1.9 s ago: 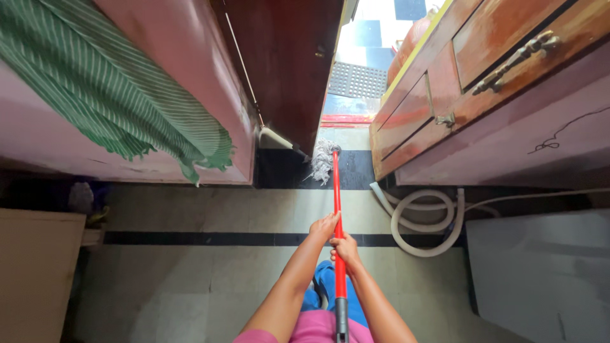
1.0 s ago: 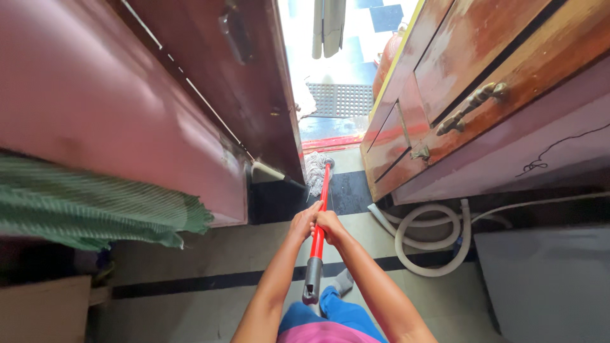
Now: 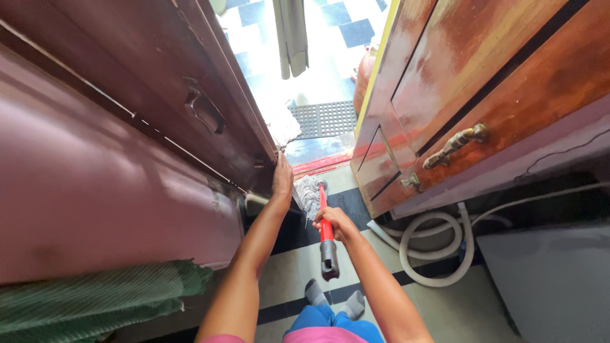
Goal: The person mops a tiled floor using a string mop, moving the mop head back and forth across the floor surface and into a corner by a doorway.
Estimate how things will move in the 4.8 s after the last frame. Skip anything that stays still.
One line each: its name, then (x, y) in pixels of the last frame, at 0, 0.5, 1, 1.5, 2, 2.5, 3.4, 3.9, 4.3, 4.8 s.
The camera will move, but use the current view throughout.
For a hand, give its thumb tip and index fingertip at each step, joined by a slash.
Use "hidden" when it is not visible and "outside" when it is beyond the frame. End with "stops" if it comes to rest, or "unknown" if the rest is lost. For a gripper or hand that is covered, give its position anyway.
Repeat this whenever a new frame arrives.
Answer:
string mop with red handle: (325, 214) (324, 222) (319, 232) (316, 234) (316, 245) (321, 258) (341, 270) (374, 283) (378, 269) (381, 260)
wooden door panel with long bolt: (200, 110) (189, 128) (157, 162) (130, 170) (128, 178) (168, 186) stops
left hand: (287, 169)/(281, 159) (278, 196)/(271, 185) (239, 240)/(238, 227) (211, 257)/(213, 243) (245, 248)/(231, 240) (306, 253)/(281, 236) (343, 273)/(338, 257) (380, 319)/(388, 294) (378, 289)/(385, 269) (386, 270)/(388, 264)
right hand: (319, 217)/(315, 217) (316, 224)/(314, 225) (310, 239)/(309, 239) (306, 242)/(305, 242) (307, 254)/(307, 255) (315, 271)/(316, 272) (338, 281)/(337, 279) (380, 308)/(378, 310) (376, 281)/(377, 285) (377, 266)/(376, 270)

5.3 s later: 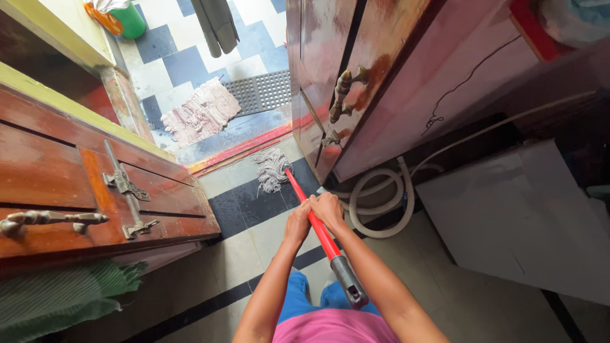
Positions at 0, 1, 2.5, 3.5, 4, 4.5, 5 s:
string mop with red handle: (310, 212) (317, 186) (309, 237) (296, 249) (300, 239) (301, 226) (309, 255)
wooden door panel with brass handle: (341, 86) (336, 74) (317, 143) stops
left hand: (312, 212)/(314, 208) (326, 183)/(324, 183) (315, 247)/(316, 239) (297, 266)/(302, 250) (300, 253)/(306, 238) (305, 229)/(306, 218) (319, 270)/(320, 265)
right hand: (312, 194)/(319, 204) (331, 141)/(338, 144) (301, 238)/(316, 246) (295, 270)/(295, 264) (298, 256)/(298, 254) (299, 238)/(298, 240) (316, 281)/(315, 284)

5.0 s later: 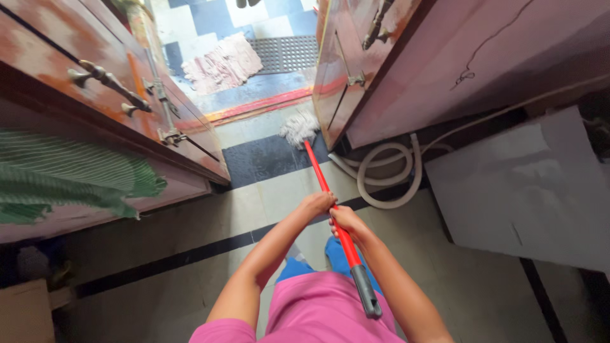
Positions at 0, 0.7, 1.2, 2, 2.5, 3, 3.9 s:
string mop with red handle: (326, 191) (350, 203) (364, 189) (370, 205) (354, 202) (352, 213) (345, 222)
left hand: (333, 206)/(334, 202) (364, 211)/(364, 208) (378, 197)/(375, 197) (390, 212)/(386, 216) (374, 206)/(369, 207) (372, 217)/(368, 219) (368, 226)/(365, 228)
right hand: (331, 212)/(329, 216) (360, 218)/(361, 229) (380, 207)/(377, 211) (394, 222)/(391, 225) (378, 220)/(375, 221) (378, 231)/(374, 228) (375, 242)/(371, 237)

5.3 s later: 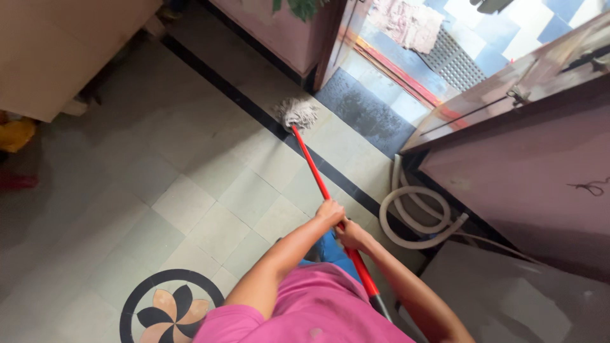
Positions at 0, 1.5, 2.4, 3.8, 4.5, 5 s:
string mop with red handle: (326, 195) (291, 210) (259, 235) outside outside outside
left hand: (339, 215)/(337, 215) (320, 222)/(321, 224) (275, 223)/(275, 224) outside outside outside
right hand: (335, 229)/(338, 227) (325, 250)/(318, 224) (296, 233)/(282, 225) outside outside outside

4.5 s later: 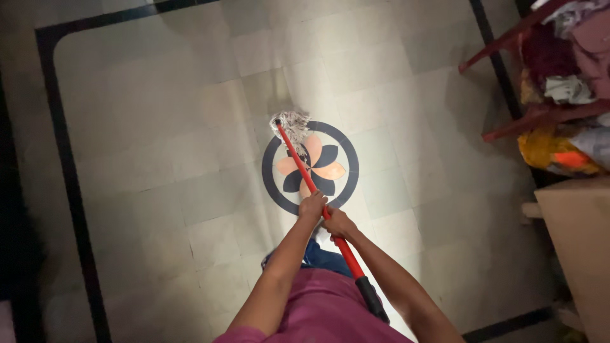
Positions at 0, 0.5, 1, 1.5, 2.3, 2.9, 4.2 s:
string mop with red handle: (315, 192) (312, 155) (285, 101) (251, 55) (206, 24) (165, 25) outside
left hand: (323, 205)/(325, 201) (321, 168)/(324, 164) (295, 115)/(298, 113) (260, 72)/(264, 68) (208, 42)/(215, 43) (156, 42)/(165, 46) outside
right hand: (324, 223)/(324, 211) (325, 181)/(324, 172) (295, 121)/(297, 119) (257, 70)/(259, 72) (192, 45)/(201, 58) (132, 34)/(132, 47) outside

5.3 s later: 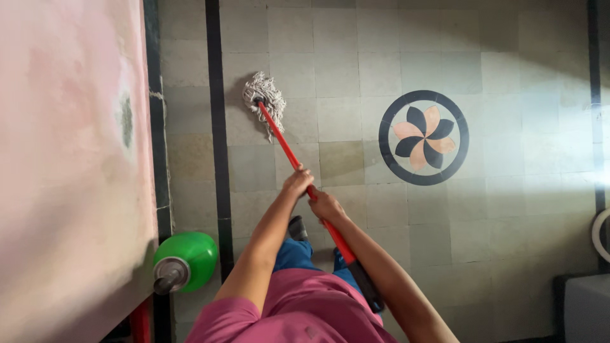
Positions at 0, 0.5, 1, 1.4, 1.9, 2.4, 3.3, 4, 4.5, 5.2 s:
string mop with red handle: (301, 174) (317, 190) (320, 160) (325, 150) (334, 146) (320, 113) (270, 98) (250, 87) (253, 78) (273, 43)
left hand: (309, 183)/(311, 182) (330, 206)/(333, 201) (334, 169)/(334, 170) (337, 162)/(338, 162) (350, 163)/(349, 162) (332, 128)/(330, 124) (289, 113)/(287, 112) (274, 111)/(270, 104) (280, 97)/(275, 91) (300, 56)/(297, 51)
right hand: (311, 200)/(310, 186) (333, 226)/(334, 208) (337, 185)/(335, 171) (341, 176)/(338, 163) (359, 171)/(355, 158) (341, 132)/(337, 121) (288, 117)/(285, 113) (269, 106)/(269, 99) (279, 85)/(273, 82) (311, 40)/(303, 33)

